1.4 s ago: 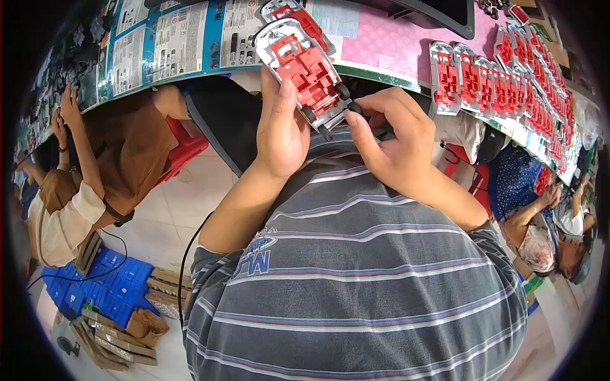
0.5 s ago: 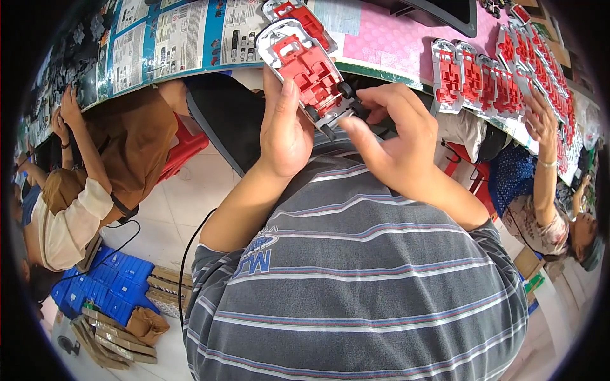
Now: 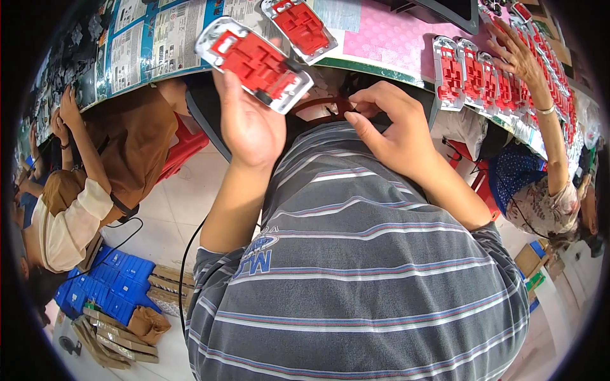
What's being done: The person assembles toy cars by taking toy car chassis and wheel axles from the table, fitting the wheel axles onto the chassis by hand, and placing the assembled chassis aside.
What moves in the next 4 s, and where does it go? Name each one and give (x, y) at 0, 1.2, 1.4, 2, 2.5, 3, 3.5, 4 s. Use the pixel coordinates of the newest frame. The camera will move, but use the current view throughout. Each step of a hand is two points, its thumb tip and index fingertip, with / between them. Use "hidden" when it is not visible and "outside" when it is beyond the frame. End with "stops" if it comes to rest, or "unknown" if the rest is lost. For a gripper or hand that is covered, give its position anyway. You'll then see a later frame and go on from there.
white and red toy car chassis: (254, 65) (189, 110) (187, 130) (177, 173) (187, 151) (202, 152) (264, 156) (296, 142)
axle with black wheels: (278, 83) (205, 116) (200, 136) (185, 166) (195, 153) (220, 155) (291, 162) (330, 154)
axle with black wheels: hidden hidden hidden hidden hidden (246, 148) (310, 171) hidden
red plastic stool: (319, 107) (306, 118) (311, 140) (322, 149) (322, 149) (322, 149) (322, 149) hidden
left hand: (215, 77)/(244, 40) (169, 125)/(179, 97) (173, 143)/(178, 122) (170, 177)/(189, 165) (176, 165)/(189, 143) (194, 167)/(187, 141) (248, 178)/(241, 136) (288, 163)/(274, 117)
right hand: (354, 119)/(357, 101) (323, 143)/(316, 125) (331, 160)/(324, 141) (292, 118)/(278, 115) (281, 108)/(282, 99) (254, 162)/(239, 139) (318, 181)/(311, 160) (341, 177)/(339, 136)

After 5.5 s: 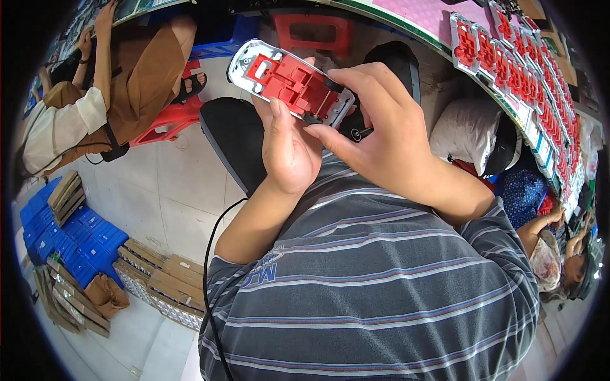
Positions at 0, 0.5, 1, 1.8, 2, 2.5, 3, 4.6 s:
white and red toy car chassis: (291, 84) (285, 81) (279, 77) (285, 76) (285, 74) (287, 78) (298, 79) hidden
axle with black wheels: (323, 102) (322, 98) (318, 96) (285, 60) (275, 56) (282, 57) (289, 59) hidden
axle with black wheels: (362, 132) (359, 129) (354, 124) (335, 91) (329, 83) (324, 102) (329, 106) hidden
left hand: (261, 103)/(279, 60) (266, 103)/(281, 63) (264, 102)/(277, 63) (281, 91)/(301, 57) (271, 85)/(292, 56) (275, 85)/(299, 57) (287, 84)/(304, 60) (221, 19)/(212, 19)
right hand: (329, 132)/(337, 82) (329, 125)/(336, 79) (324, 121)/(332, 77) (298, 71)/(307, 25) (355, 95)/(322, 54) (344, 102)/(315, 79) (343, 93)/(330, 82) (323, 131)/(328, 125)

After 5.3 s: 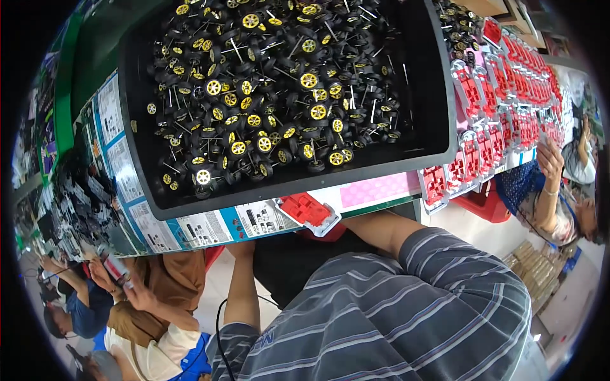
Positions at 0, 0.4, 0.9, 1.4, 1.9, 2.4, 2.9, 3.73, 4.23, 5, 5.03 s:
white and red toy car chassis: (307, 211) (307, 211) (307, 201) (290, 237) (289, 231) (291, 233) (301, 241) (295, 229) (295, 237) (302, 234) (302, 236)
axle with black wheels: hidden hidden hidden hidden hidden (384, 135) (330, 250) hidden hidden hidden hidden
left hand: (250, 224)/(240, 214) (220, 200)/(218, 188) (302, 232)/(306, 220) (292, 256)/(292, 210) (294, 242)/(291, 205) (299, 245)/(295, 206) (315, 259)/(300, 213) (301, 243)/(297, 202) (302, 251)/(299, 209) (316, 251)/(303, 207) (316, 251)/(302, 207)
right hand: (302, 228)/(300, 225) (325, 255)/(328, 247) (327, 224)/(328, 198) (377, 101)/(371, 67) (368, 73)/(364, 39) (370, 163)/(386, 118) (335, 263)/(333, 240) (451, 117)/(478, 65) (397, 65)/(394, 55) (337, 260)/(332, 236) (336, 260)/(332, 238)

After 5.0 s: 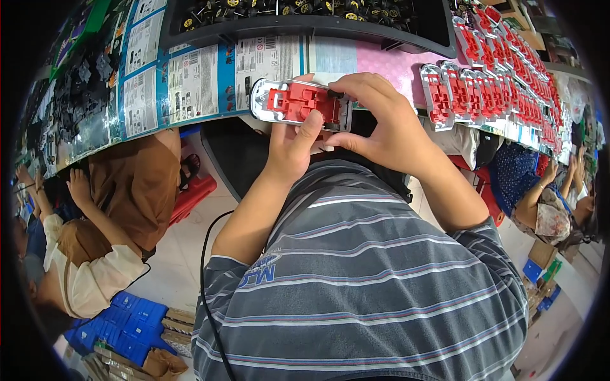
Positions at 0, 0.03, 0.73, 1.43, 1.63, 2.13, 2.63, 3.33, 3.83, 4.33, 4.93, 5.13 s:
white and red toy car chassis: (301, 104) (301, 105) (306, 101) (304, 99) (304, 105) (299, 118) (304, 113) (341, 118) (343, 119) (333, 118) (329, 108) (341, 108)
axle with black wheels: hidden hidden (406, 9) (345, 102) (335, 110) (330, 122) (341, 119) (333, 116) (336, 114) (306, 104) (301, 96) (313, 94)
left hand: (315, 113)/(308, 78) (314, 112)/(307, 77) (308, 104)/(312, 80) (316, 104)/(311, 74) (316, 111)/(311, 80) (317, 122)/(308, 87) (320, 121)/(314, 87) (357, 147)/(357, 129) (357, 156)/(359, 131) (339, 133)/(335, 101) (332, 117)/(328, 92) (342, 119)/(339, 93)
right hand: (336, 137)/(337, 89) (335, 138)/(337, 89) (407, 15)/(412, 11) (352, 127)/(357, 98) (342, 132)/(345, 101) (340, 144)/(340, 111) (347, 141)/(349, 103) (334, 140)/(339, 101) (333, 137)/(338, 97) (466, 20)/(470, 12) (460, 11)/outside (461, 11)/(462, 4)

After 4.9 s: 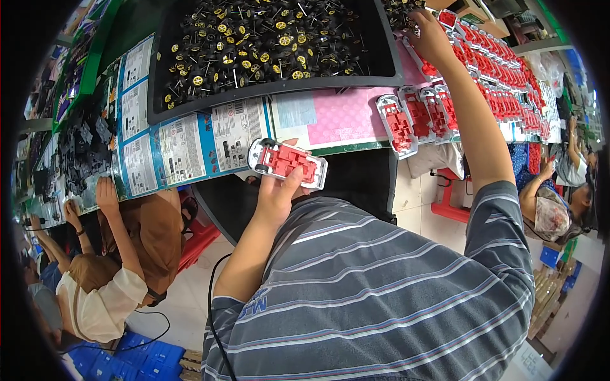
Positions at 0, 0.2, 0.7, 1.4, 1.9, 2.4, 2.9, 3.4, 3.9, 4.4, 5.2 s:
white and red toy car chassis: (288, 164) (297, 162) (284, 157) (243, 163) (143, 150) (134, 160) (134, 160) hidden hidden hidden hidden
white and red toy car chassis: (396, 126) (396, 126) (396, 126) (396, 126) (395, 122) (390, 126) (293, 157) (285, 168) (291, 157) (285, 167) (281, 169)
axle with black wheels: (265, 156) (274, 153) (262, 150) (218, 155) (130, 142) (130, 142) hidden hidden hidden hidden hidden
axle with black wheels: hidden hidden (376, 118) (266, 164) (152, 156) (138, 170) hidden hidden hidden hidden hidden
axle with black wheels: hidden hidden hidden hidden hidden hidden hidden (361, 47) (327, 160) (314, 170) (305, 158)
left hand: (297, 168)/(294, 144) (306, 168)/(304, 143) (297, 160)/(294, 135) (241, 161)/(245, 139) (132, 145)/(142, 152) (343, 181)/(349, 173) (292, 163)/(298, 130) (288, 176)/(291, 144) (299, 168)/(290, 131) (297, 177)/(282, 137) (291, 177)/(282, 141)
right hand: (410, 28)/(410, 12) (412, 28)/(411, 20) (373, 136)/(386, 123) (354, 150)/(366, 127) (393, 145)/(414, 120) (396, 149)/(407, 135) (371, 93)/(364, 75) (369, 41)/(361, 30) (321, 185)/(329, 139) (309, 196)/(311, 151) (305, 178)/(311, 138)

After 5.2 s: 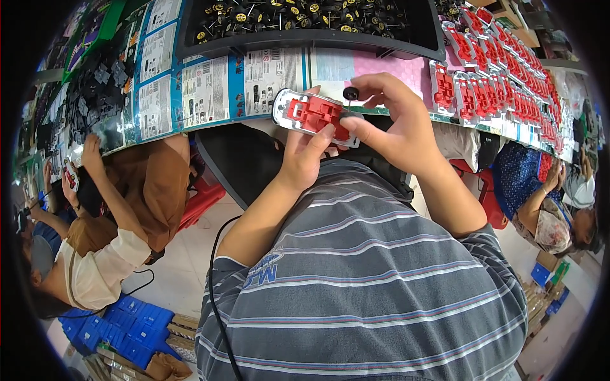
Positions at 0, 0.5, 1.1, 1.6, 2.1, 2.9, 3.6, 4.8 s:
white and red toy car chassis: (316, 118) (320, 113) (327, 115) (325, 117) (327, 125) (319, 119) (316, 115) (320, 107)
axle with black wheels: (349, 106) (307, 109) (325, 104) (353, 129) (354, 137) (445, 62) hidden hidden
left hand: (328, 126)/(318, 92) (338, 146)/(341, 132) (342, 140)/(349, 118) (333, 129)/(323, 91) (337, 141)/(324, 96) (321, 125)/(318, 96) (319, 122)/(316, 96) (329, 116)/(317, 84)
right hand: (347, 125)/(357, 87) (310, 129)/(311, 92) (324, 125)/(334, 86) (354, 149)/(358, 109) (355, 160)/(357, 117) (442, 70)/(448, 54) outside (352, 140)/(353, 97)

